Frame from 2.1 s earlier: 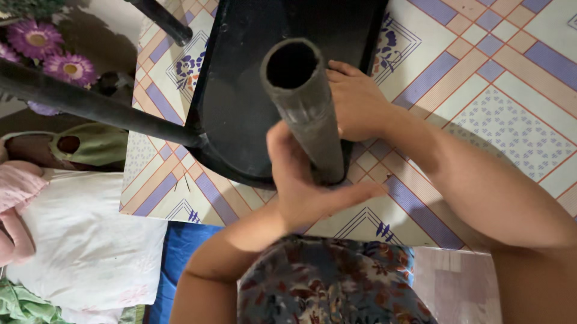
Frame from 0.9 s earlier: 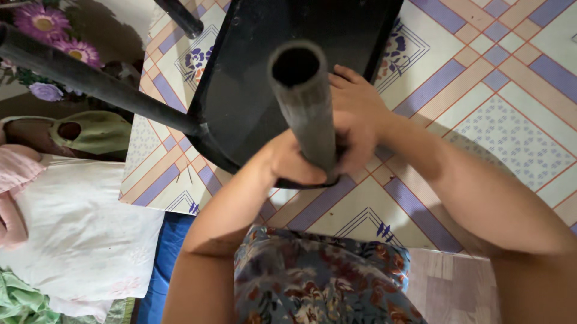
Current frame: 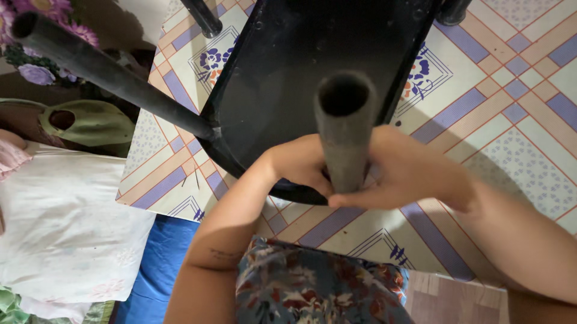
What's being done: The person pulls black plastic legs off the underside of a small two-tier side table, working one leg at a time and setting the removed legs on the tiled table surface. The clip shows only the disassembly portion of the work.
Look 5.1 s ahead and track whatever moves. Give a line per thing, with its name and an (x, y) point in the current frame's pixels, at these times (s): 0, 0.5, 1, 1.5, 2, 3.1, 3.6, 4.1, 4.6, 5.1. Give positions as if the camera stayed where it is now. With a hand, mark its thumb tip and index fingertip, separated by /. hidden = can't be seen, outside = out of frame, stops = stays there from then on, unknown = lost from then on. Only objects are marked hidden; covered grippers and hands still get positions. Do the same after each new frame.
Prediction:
black plastic tube leg: (345, 142) (370, 217) (381, 181) (365, 187) (378, 162) (377, 164) (364, 173) (384, 164) (375, 167) (365, 184)
left hand: (332, 200)/(348, 178) (333, 200)/(349, 180) (337, 191)/(353, 174) (335, 189)/(340, 175) (336, 186)/(357, 169) (330, 190)/(347, 174) (332, 185)/(339, 172) (334, 186)/(351, 171) (332, 185)/(349, 169) (328, 184)/(340, 169)
right hand: (344, 212)/(327, 181) (353, 225)/(329, 204) (318, 191)/(333, 186) (313, 191)/(331, 186) (316, 174)/(330, 169) (339, 207)/(328, 184) (328, 214)/(322, 196) (332, 205)/(333, 190) (315, 210)/(331, 195) (314, 200)/(328, 193)

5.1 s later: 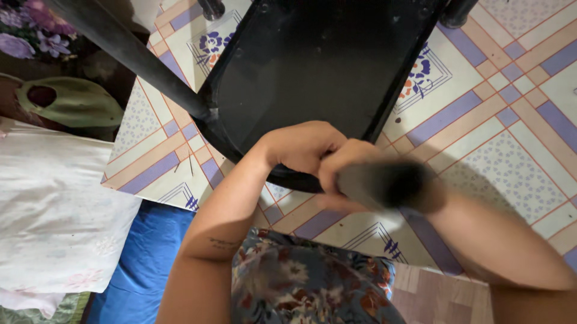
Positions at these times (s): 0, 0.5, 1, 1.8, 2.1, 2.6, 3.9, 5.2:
black plastic tube leg: (371, 182) (397, 149) (390, 165) (399, 155) (381, 151) (408, 157) (408, 164) (397, 153)
left hand: (329, 179)/(341, 165) (338, 181)/(358, 163) (337, 179)/(349, 162) (337, 184)/(360, 165) (338, 179)/(370, 161) (339, 183)/(356, 167) stops
right hand: (318, 195)/(334, 189) (336, 192)/(351, 182) (318, 182)/(326, 175) (323, 203)/(333, 191) (310, 177)/(326, 177) (323, 171)/(336, 168) (325, 176)/(333, 180) (319, 179)/(330, 177)

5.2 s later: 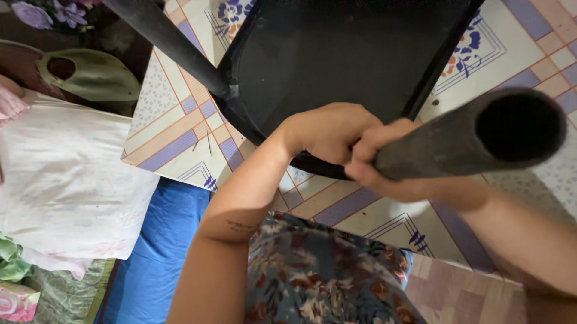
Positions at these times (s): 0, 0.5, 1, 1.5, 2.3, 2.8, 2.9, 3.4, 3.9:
black plastic tube leg: (435, 147) (451, 157) (444, 151) (455, 131) (464, 143) (456, 145) (455, 141) (460, 151) (442, 145)
right hand: (342, 170)/(354, 167) (345, 176)/(356, 163) (348, 184)/(363, 171) (360, 141)/(372, 149) (364, 170)/(372, 162) (382, 182)/(387, 162) (383, 181)/(390, 168) (387, 179)/(403, 170) (386, 155)/(405, 152)

